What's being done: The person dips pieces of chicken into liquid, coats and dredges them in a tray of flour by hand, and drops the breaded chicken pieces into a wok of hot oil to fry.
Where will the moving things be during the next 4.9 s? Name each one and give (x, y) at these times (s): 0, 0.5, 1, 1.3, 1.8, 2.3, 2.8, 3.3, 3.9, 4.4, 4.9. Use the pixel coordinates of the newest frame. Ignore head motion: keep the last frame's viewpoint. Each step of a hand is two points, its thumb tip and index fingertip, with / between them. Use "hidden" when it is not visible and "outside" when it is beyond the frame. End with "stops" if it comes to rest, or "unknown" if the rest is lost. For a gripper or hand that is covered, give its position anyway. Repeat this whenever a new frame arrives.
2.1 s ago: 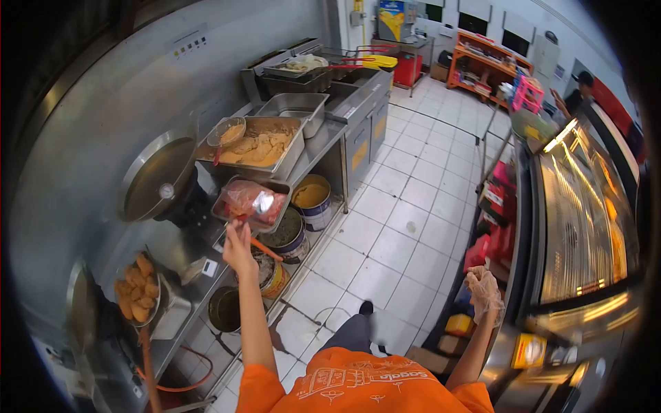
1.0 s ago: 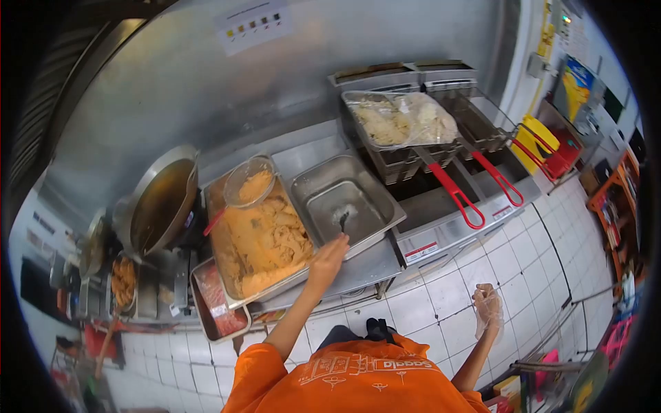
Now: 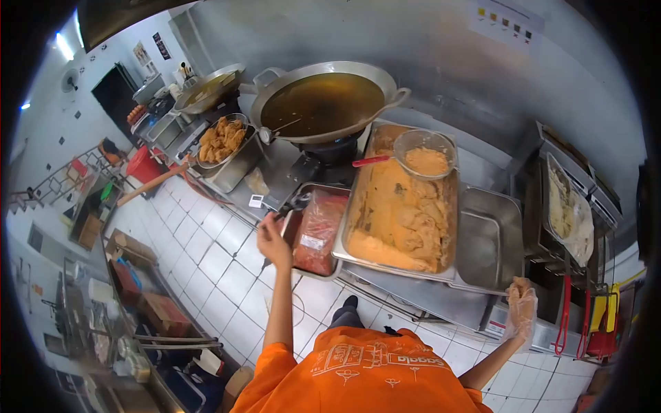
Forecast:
small dark spoon: (290, 206) (270, 184) (248, 183) stops
handful of floured chicken pieces: hidden hidden hidden hidden hidden hidden hidden hidden (428, 247) (420, 215) (410, 233)
left hand: (268, 218)/(272, 214) (252, 170)/(252, 167) (248, 198)/(248, 193) (239, 199)/(243, 194) (234, 197)/(239, 187) (325, 219)/(326, 205) (346, 224)/(344, 208) stops
right hand: (513, 287)/(515, 281) (498, 270)/(499, 267) (500, 268)/(503, 268) (502, 274)/(504, 273) (462, 224)/(467, 221) (427, 236)/(425, 229) (442, 207)/(442, 188) (429, 249)/(429, 248) (433, 252)/(427, 243) (427, 215)/(427, 202) (419, 244)/(411, 235)

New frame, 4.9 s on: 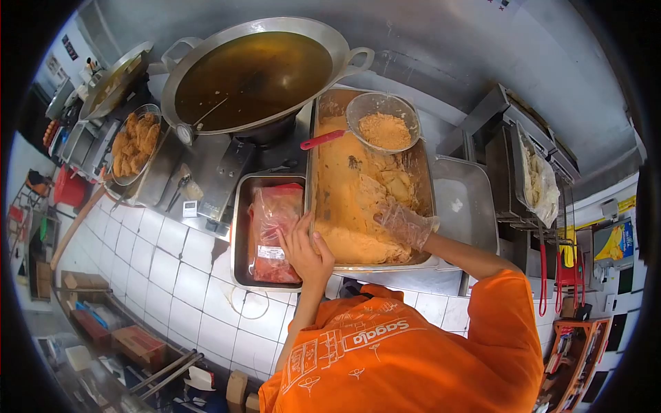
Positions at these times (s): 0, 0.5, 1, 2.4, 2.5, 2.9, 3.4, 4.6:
handful of floured chicken pieces: (376, 214) (362, 213) (376, 191) (444, 231) (445, 233) (450, 236) (495, 218) (499, 212)
right hand: (388, 225)/(377, 216) (376, 216)/(360, 202) (379, 196)/(379, 177) (442, 231)/(442, 229) (439, 234)/(438, 232) (452, 233)/(448, 230) (507, 219)/(503, 214) (512, 211)/(507, 203)

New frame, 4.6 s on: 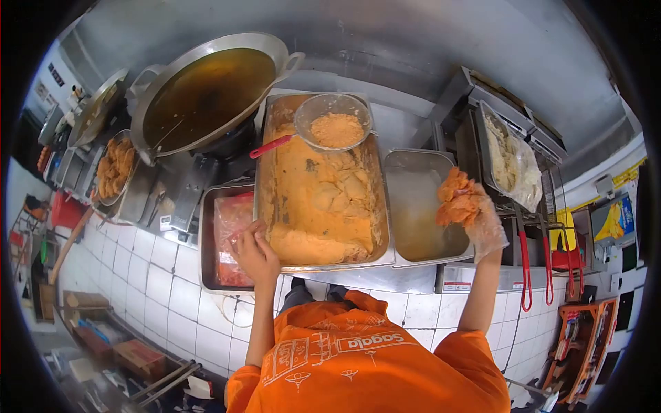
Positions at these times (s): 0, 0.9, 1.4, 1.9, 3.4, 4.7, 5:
handful of floured chicken pieces: (458, 199) (296, 245) stops
handful of floured chicken pieces: hidden hidden hidden (353, 193) (344, 196) (385, 178) (423, 186)
left hand: (258, 234)/(259, 225) (247, 242)/(236, 226) (249, 240)/(240, 226) (250, 240)/(241, 226) stops
right hand: (474, 196)/(468, 189) (300, 249)/(300, 240) (353, 240)/(357, 239) (359, 203)/(362, 193) (346, 191)/(347, 182) (406, 185)/(401, 172) (434, 186)/(433, 177)

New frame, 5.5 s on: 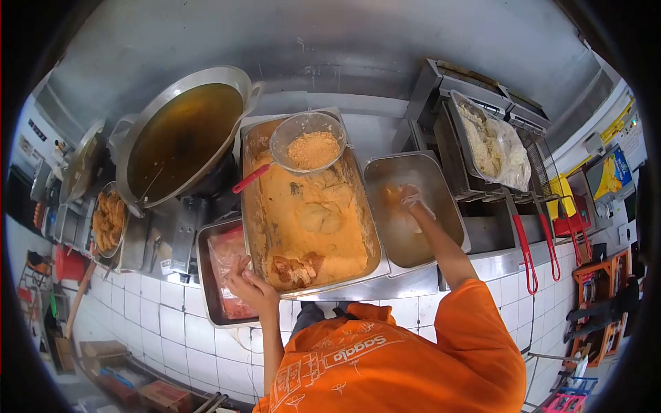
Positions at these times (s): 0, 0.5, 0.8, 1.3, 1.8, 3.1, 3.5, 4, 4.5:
handful of floured chicken pieces: (396, 196) (410, 196) (430, 180) (433, 184) (432, 186) (338, 257) stops
handful of floured chicken pieces: (320, 217) (320, 217) (320, 217) (320, 217) (320, 217) (324, 216) (322, 218) (342, 207) (331, 210)
right hand: (399, 204)/(397, 200) (422, 185)/(418, 181) (446, 169)/(441, 164) (447, 171)/(441, 168) (441, 173)/(439, 170) (304, 226)/(320, 216) (307, 232)/(311, 211) (321, 217)/(326, 201) (329, 222)/(340, 212)

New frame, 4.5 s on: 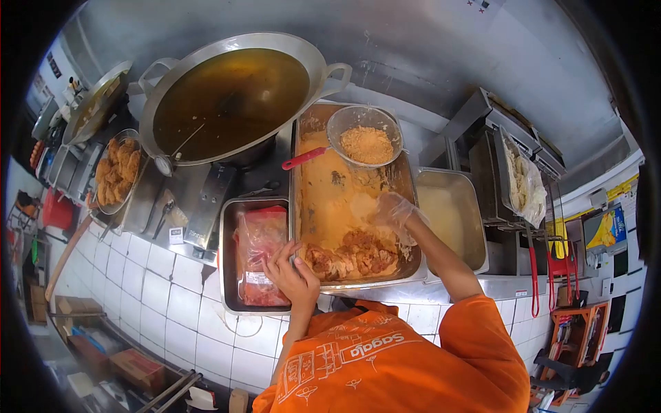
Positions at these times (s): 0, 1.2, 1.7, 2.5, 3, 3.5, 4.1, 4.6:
handful of floured chicken pieces: (367, 208) (356, 227) (362, 217) (432, 216) (427, 226) (439, 211) (449, 197) (406, 206)
right hand: (370, 220)/(381, 212) (360, 237)/(368, 225) (369, 221)/(375, 207) (430, 219)/(436, 209) (426, 232)/(428, 226) (443, 218)/(448, 211) (461, 203)/(465, 196) (414, 209)/(421, 207)

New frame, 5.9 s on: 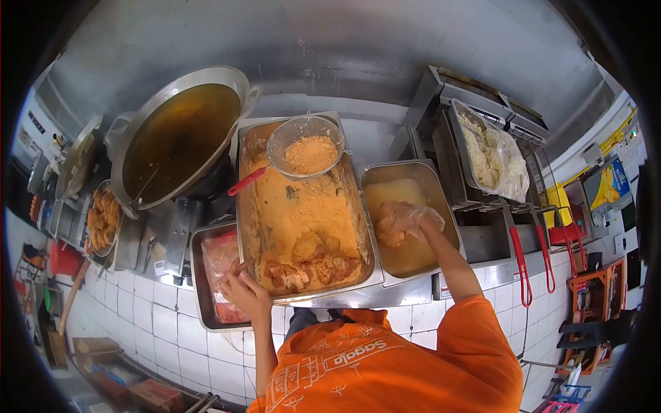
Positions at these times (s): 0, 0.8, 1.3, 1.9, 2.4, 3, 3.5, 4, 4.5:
handful of floured chicken pieces: (391, 226) (445, 183) (410, 225) (415, 222) (414, 225) (309, 262) stops
single floured chicken piece: hidden hidden hidden hidden hidden (326, 196) (320, 192) (307, 197) (400, 200)
right hand: (389, 234)/(385, 217) (447, 191)/(451, 168) (407, 229)/(410, 213) (413, 226)/(420, 212) (399, 233)/(408, 214) (319, 209)/(319, 193) (313, 196)/(321, 189) (314, 194)/(313, 191) (402, 203)/(407, 203)

